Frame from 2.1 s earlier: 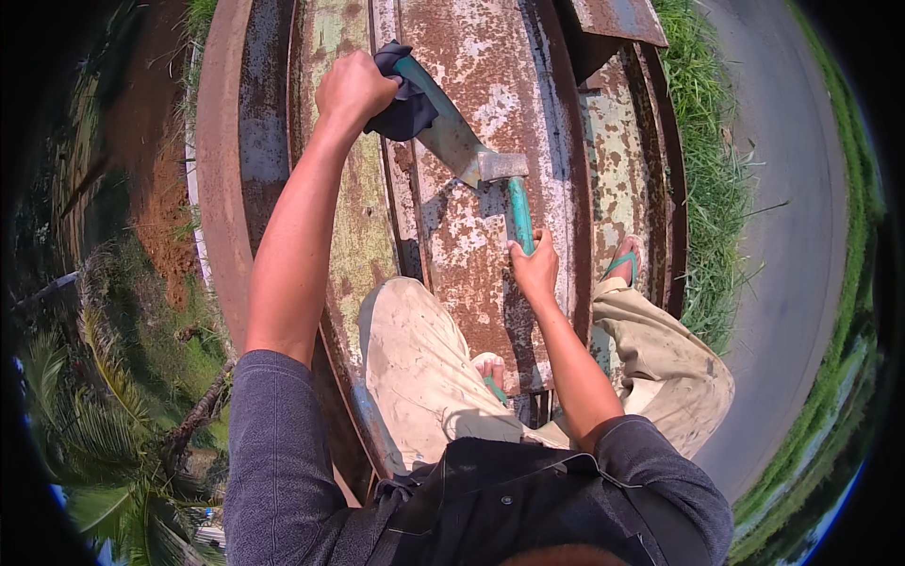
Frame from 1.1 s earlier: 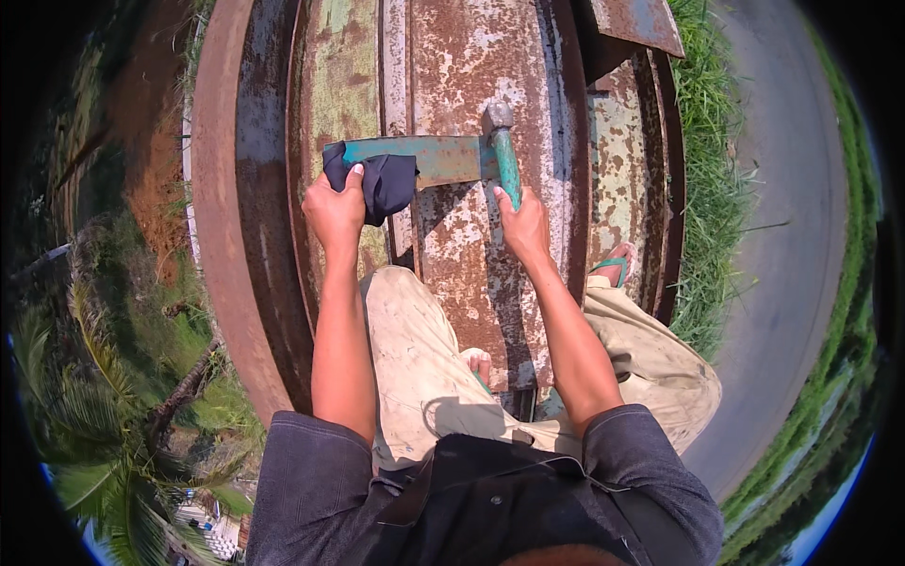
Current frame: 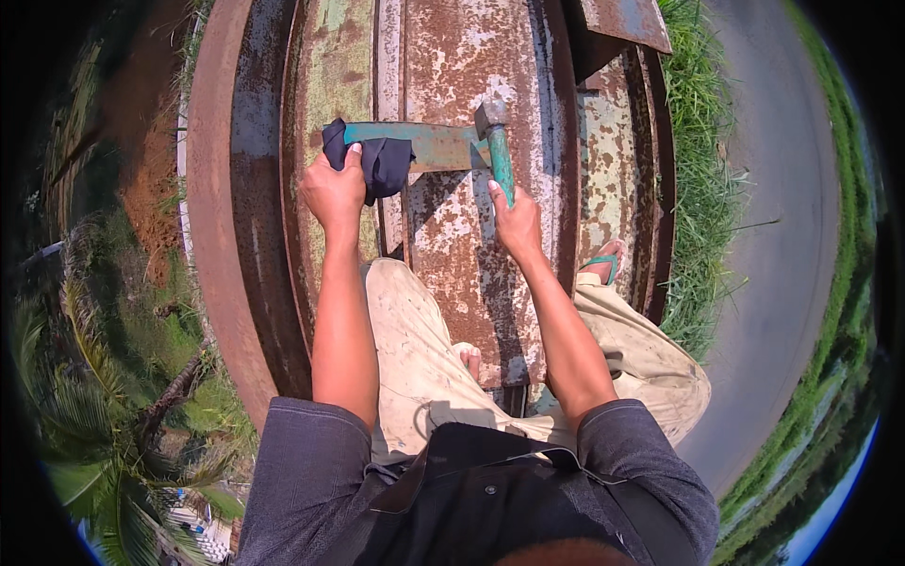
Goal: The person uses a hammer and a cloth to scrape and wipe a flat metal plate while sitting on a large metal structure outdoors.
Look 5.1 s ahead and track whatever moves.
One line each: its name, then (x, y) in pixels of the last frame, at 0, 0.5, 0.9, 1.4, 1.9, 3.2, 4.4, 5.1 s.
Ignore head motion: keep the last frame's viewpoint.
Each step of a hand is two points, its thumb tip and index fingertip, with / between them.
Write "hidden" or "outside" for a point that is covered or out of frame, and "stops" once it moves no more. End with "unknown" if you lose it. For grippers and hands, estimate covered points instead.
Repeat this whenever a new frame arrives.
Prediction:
hammer with green handle: (499, 153) (488, 162) (628, 153) (619, 108) (549, 133) (716, 432) (736, 331) (812, 274)
bent rusty teal metal plate: (419, 146) (416, 146) (429, 144) (431, 143) (428, 143) (483, 134) hidden (794, 116)
dark cloth: (379, 163) (380, 168) (387, 157) (394, 146) (387, 148) (440, 121) hidden hidden
left hand: (356, 147)/(337, 157) (357, 146)/(342, 157) (364, 143)/(350, 154) (381, 131)/(363, 140) (364, 130)/(350, 135) (449, 108)/(411, 97) (794, 133)/(790, 118) (797, 117)/(794, 105)
right hand: (494, 183)/(504, 197) (483, 181)/(491, 198) (564, 157)/(553, 158) (551, 143)/(535, 155) (528, 181)/(533, 187) (710, 446)/(705, 454) (737, 330)/(724, 347) (814, 270)/(806, 277)

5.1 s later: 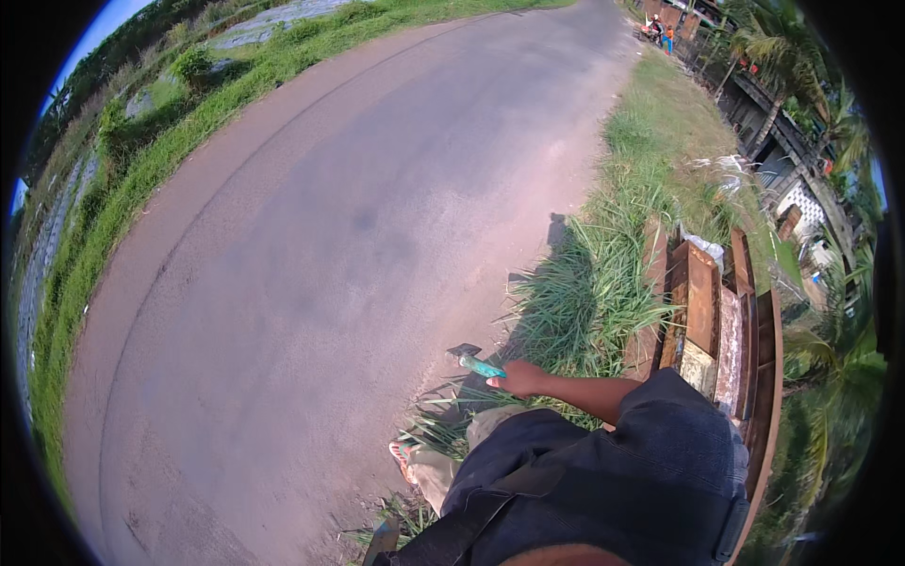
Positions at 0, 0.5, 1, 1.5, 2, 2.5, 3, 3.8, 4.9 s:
hammer with green handle: (482, 368) (384, 390) (334, 412) (347, 419) (323, 410) (283, 385) (286, 402) (321, 425) (352, 392)
bent rusty teal metal plate: (382, 539) (315, 443) (318, 437) (326, 433) (327, 434) (329, 437) (330, 441) (329, 441) (321, 447)
dark cloth: hidden (327, 461) (314, 448) (312, 440) (313, 443) (317, 446) (321, 452) (316, 450) (324, 459)
left hand: (375, 539)/(374, 551) (318, 464)/(321, 475) (305, 449)/(306, 456) (308, 444)/(309, 449) (309, 446)/(311, 451) (311, 447)/(313, 452) (309, 453)/(313, 460) (308, 452)/(311, 458) (322, 462)/(317, 466)
right hand: (491, 381)/(514, 382) (394, 395)/(408, 395) (348, 413)/(352, 409) (358, 423)/(364, 421) (332, 417)/(336, 418) (303, 407)/(308, 412) (306, 411)/(317, 417) (327, 421)/(336, 421) (359, 392)/(371, 392)

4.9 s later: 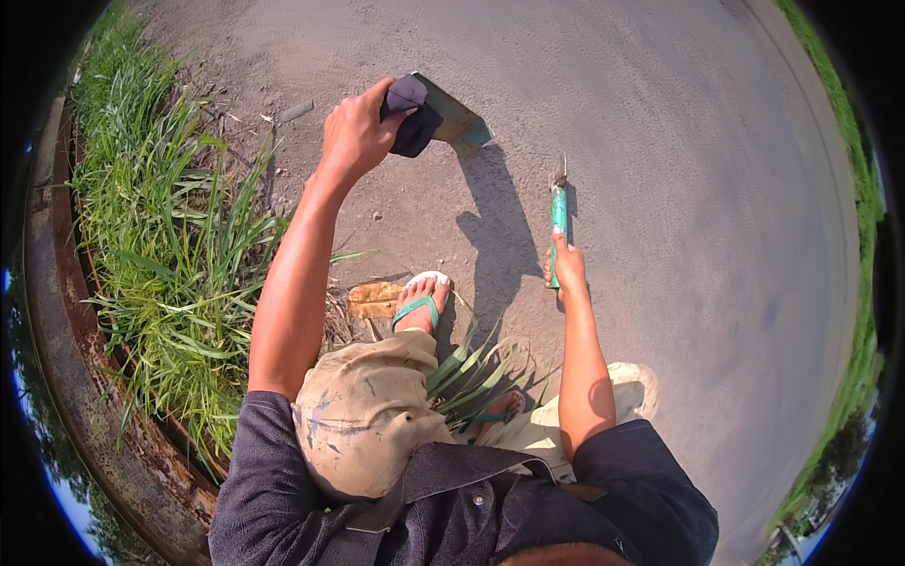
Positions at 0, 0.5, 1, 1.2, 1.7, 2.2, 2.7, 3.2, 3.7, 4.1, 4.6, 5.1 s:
hammer with green handle: (560, 212) (567, 214) (564, 212) (563, 215) (563, 213) (564, 216) (560, 216) (562, 215) (561, 215) (564, 213) (556, 211) (488, 196)
bent rusty teal metal plate: (451, 116) (430, 165) (407, 161) (406, 152) (406, 152) (397, 161) (387, 168) (429, 77) (383, 141) (404, 196) stops
dark cloth: (412, 117) (381, 215) (324, 209) (296, 217) (365, 151) (418, 132) (413, 139) (378, 83) (331, 169) (332, 195) (308, 241) (339, 224)
left hand: (404, 110)/(395, 92) (367, 232)/(389, 197) (295, 211)/(302, 198) (262, 220)/(266, 208) (324, 135)/(333, 131) (433, 110)/(421, 97) (422, 129)/(415, 119) (367, 67)/(371, 50) (310, 177)/(316, 158) (328, 204)/(333, 185) (291, 239)/(290, 229) (342, 218)/(340, 219)
right hand: (558, 228)/(551, 253) (564, 233)/(564, 258) (561, 232)/(561, 258) (560, 233)/(560, 260) (561, 233)/(560, 260) (560, 238)/(559, 264) (555, 236)/(553, 262) (558, 233)/(556, 259) (555, 232)/(551, 256) (560, 234)/(559, 258) (556, 231)/(552, 258) (493, 219)/(501, 243)

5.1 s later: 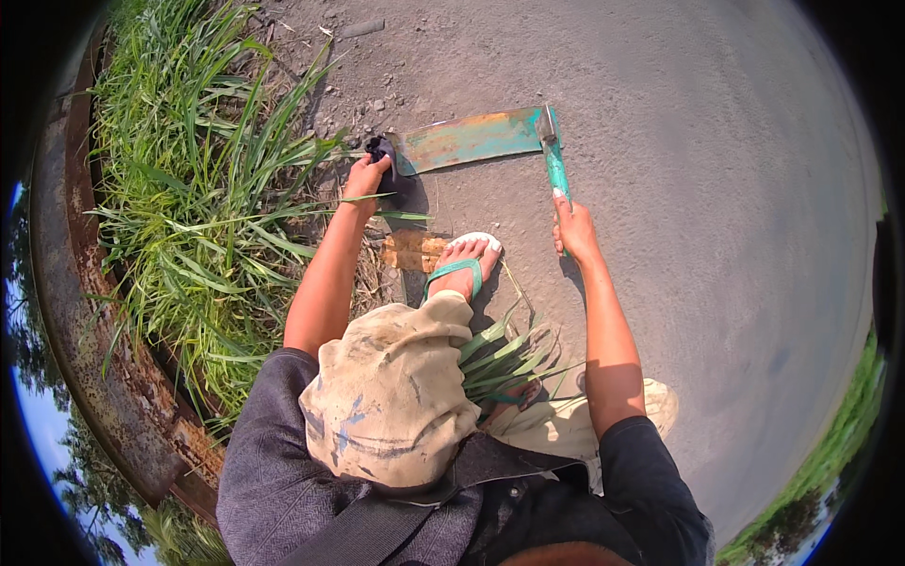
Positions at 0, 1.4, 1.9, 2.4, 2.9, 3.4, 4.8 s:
hammer with green handle: (556, 167) (559, 167) (565, 165) (571, 165) (551, 167) (550, 165) (618, 205)
bent rusty teal metal plate: (474, 139) (469, 138) (467, 136) (472, 131) (458, 119) (460, 119) (550, 191)
dark cloth: (382, 160) (409, 179) (404, 175) (407, 166) (392, 142) (398, 144) (532, 156)
left hand: (387, 154)/(384, 154) (397, 148)/(407, 142) (356, 123)/(408, 126) (361, 113)/(419, 120) (358, 130)/(383, 112) (409, 143)/(398, 122) (513, 186)/(523, 156)
right hand: (556, 192)/(558, 219) (565, 194)/(556, 216) (571, 190)/(566, 216) (577, 190)/(573, 215) (556, 191)/(552, 218) (554, 190)/(550, 217) (609, 225)/(601, 241)

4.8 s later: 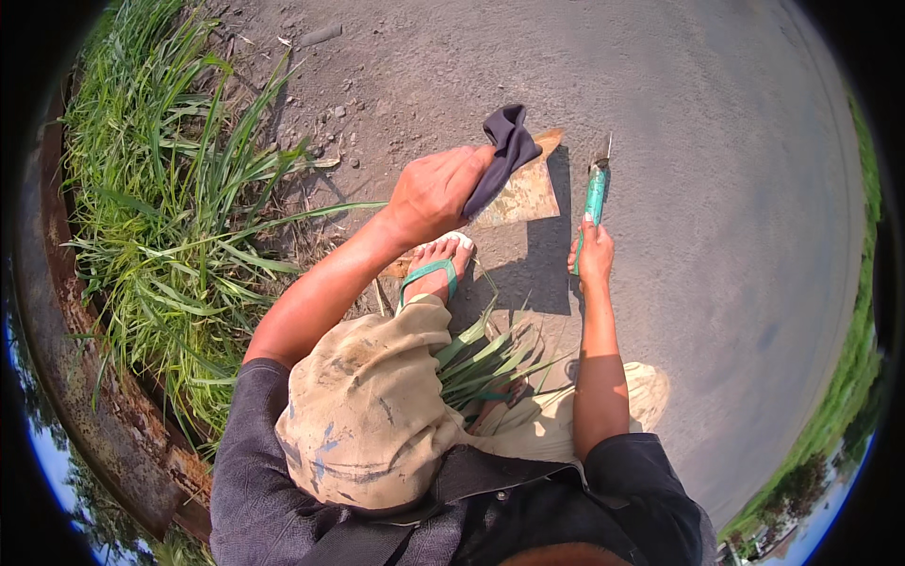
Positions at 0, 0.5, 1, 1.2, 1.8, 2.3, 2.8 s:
hammer with green handle: (595, 195) (623, 205) (576, 208) (560, 208) (570, 222) (561, 208) (530, 149)
bent rusty teal metal plate: (523, 187) (533, 217) (497, 195) (493, 190) (486, 198) (460, 181) (432, 119)
dark cloth: (502, 153) (518, 277) (441, 228) (433, 221) (425, 227) (400, 202) (375, 149)
left hand: (484, 185)/(492, 153) (483, 281)/(510, 269) (429, 249)/(435, 218) (423, 249)/(424, 217) (410, 243)/(416, 217) (394, 224)/(387, 193) (371, 135)/(376, 137)
right hand: (587, 216)/(580, 232) (616, 226)/(614, 244) (573, 232)/(568, 253) (557, 235)/(552, 253) (564, 246)/(558, 262) (555, 231)/(555, 247) (525, 174)/(526, 198)

